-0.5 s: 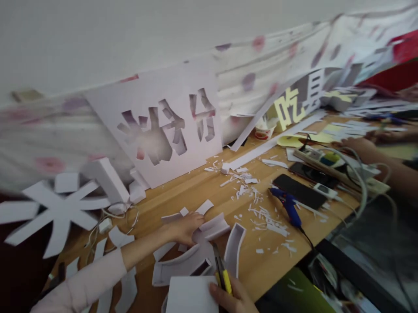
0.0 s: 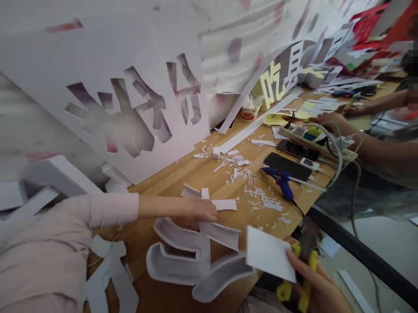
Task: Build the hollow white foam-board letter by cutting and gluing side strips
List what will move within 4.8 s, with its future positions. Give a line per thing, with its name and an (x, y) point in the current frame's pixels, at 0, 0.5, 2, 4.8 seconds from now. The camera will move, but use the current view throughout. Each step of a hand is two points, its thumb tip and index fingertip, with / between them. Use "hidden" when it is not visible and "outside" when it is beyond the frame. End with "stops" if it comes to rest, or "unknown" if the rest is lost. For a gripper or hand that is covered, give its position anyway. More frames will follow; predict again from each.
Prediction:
small rectangular white foam-board strip: (270, 254) hidden hidden (168, 216)
partly built hollow white foam-board letter: (196, 248) (201, 252) (185, 203) (185, 206)
left hand: (197, 230)/(210, 229) (196, 235)/(207, 224) (176, 198)/(169, 197) (173, 217)/(170, 217)

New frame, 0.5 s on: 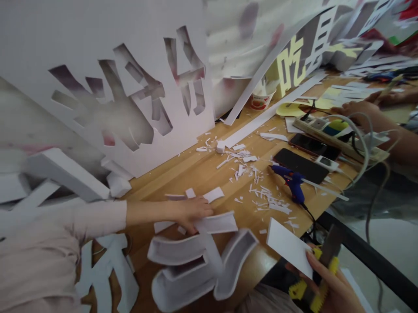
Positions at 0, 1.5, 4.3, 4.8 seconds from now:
small rectangular white foam-board strip: hidden hidden (167, 212) (124, 254)
partly built hollow white foam-board letter: (199, 250) (185, 199) (184, 205) (184, 205)
left hand: (195, 233)/(206, 223) (175, 195)/(167, 193) (173, 214)/(169, 213) (128, 263)/(132, 256)

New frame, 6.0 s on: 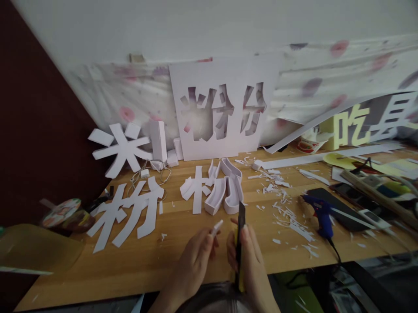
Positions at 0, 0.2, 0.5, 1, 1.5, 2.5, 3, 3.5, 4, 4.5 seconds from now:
yellow and black utility knife: (240, 248) (234, 244) (240, 260) (245, 267) (243, 268) (248, 243) (238, 278) (250, 246) (237, 273) (235, 244)
small rectangular white foam-board strip: (216, 229) (216, 231) (210, 244) (209, 247) (209, 247) (211, 269) (205, 256) (203, 267) (204, 263) (203, 253)
left hand: (212, 234)/(222, 237) (215, 238)/(221, 232) (228, 279)/(213, 239) (230, 293)/(206, 245) (228, 279)/(204, 246) (227, 291)/(209, 241) (228, 287)/(202, 248) outside/(202, 253) (230, 308)/(201, 253) (226, 288)/(200, 245)
right hand: (238, 227)/(229, 225) (242, 241)/(227, 249) (241, 247)/(249, 271) (243, 249)/(254, 272) (243, 250)/(251, 272) (247, 233)/(257, 256) (238, 256)/(251, 285) (248, 235)/(259, 259) (239, 252)/(249, 278) (237, 228)/(244, 248)

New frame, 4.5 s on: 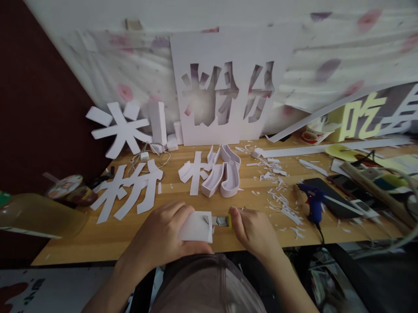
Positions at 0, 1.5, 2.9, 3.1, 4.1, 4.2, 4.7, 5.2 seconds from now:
yellow and black utility knife: (227, 222) (228, 254) (234, 215) (249, 220) (249, 241) (243, 251) (240, 252) (243, 256)
small rectangular white foam-board strip: (195, 226) (195, 232) (199, 241) (197, 235) (200, 233) (204, 226) (201, 231) (203, 233)
left hand: (214, 254)/(194, 220) (214, 255)/(193, 226) (220, 281)/(199, 229) (220, 276)/(197, 230) (216, 258)/(208, 209) (210, 250)/(208, 208) (207, 253)/(202, 216) (209, 254)/(202, 216)
right hand: (230, 207)/(235, 226) (228, 236)/(239, 265) (240, 204)/(247, 227) (249, 209)/(256, 234) (254, 225)/(258, 252) (247, 233)/(252, 261) (243, 238)/(254, 264) (244, 238)/(256, 267)

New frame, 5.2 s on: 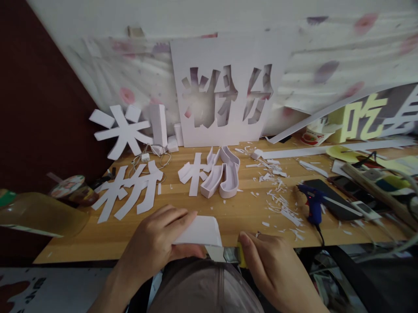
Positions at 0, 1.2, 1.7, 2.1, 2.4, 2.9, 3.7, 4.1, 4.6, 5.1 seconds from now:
yellow and black utility knife: (238, 255) (248, 222) (237, 263) (235, 249) (233, 238) (243, 242) (233, 237) (253, 215) (237, 251) (258, 278)
small rectangular white foam-board strip: (199, 231) (203, 253) (201, 240) (199, 233) (197, 228) (194, 232) (199, 237) (197, 254) (202, 254) (204, 251)
left hand: (203, 251)/(199, 215) (199, 267)/(210, 232) (202, 259)/(207, 227) (200, 250)/(202, 222) (200, 242)/(202, 217) (195, 247)/(197, 221) (199, 254)/(203, 225) (191, 274)/(199, 235) (196, 282)/(205, 241) (206, 274)/(202, 231)
right hand: (239, 237)/(251, 266) (251, 217)/(255, 239) (237, 243)/(249, 272) (238, 232)/(243, 256) (238, 227)/(237, 244) (245, 224)/(249, 250) (239, 224)/(238, 241) (256, 208)/(255, 230) (240, 231)/(246, 259) (274, 259)/(254, 279)

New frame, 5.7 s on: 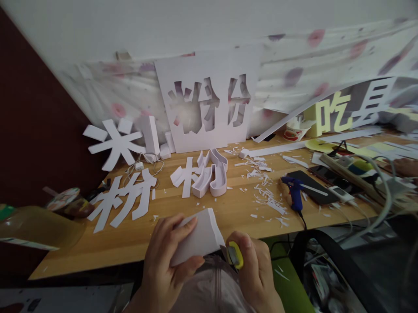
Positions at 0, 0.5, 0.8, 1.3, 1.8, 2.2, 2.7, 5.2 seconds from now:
yellow and black utility knife: (234, 255) (237, 262) (237, 260) (236, 257) (242, 255) (239, 251) (239, 245) hidden
small rectangular white foam-board strip: (198, 237) (202, 240) (203, 241) (202, 241) (203, 242) (207, 247) (209, 249) (180, 169)
left hand: (200, 262)/(195, 224) (202, 265)/(198, 226) (202, 265)/(199, 227) (201, 265)/(199, 227) (204, 267)/(202, 228) (208, 279)/(206, 234) (209, 285)/(206, 234) (181, 175)/(182, 182)
right hand: (242, 234)/(230, 259) (244, 249)/(226, 257) (245, 244)/(229, 263) (244, 239)/(232, 266) (251, 234)/(234, 260) (247, 231)/(231, 256) (247, 224)/(229, 246) unknown

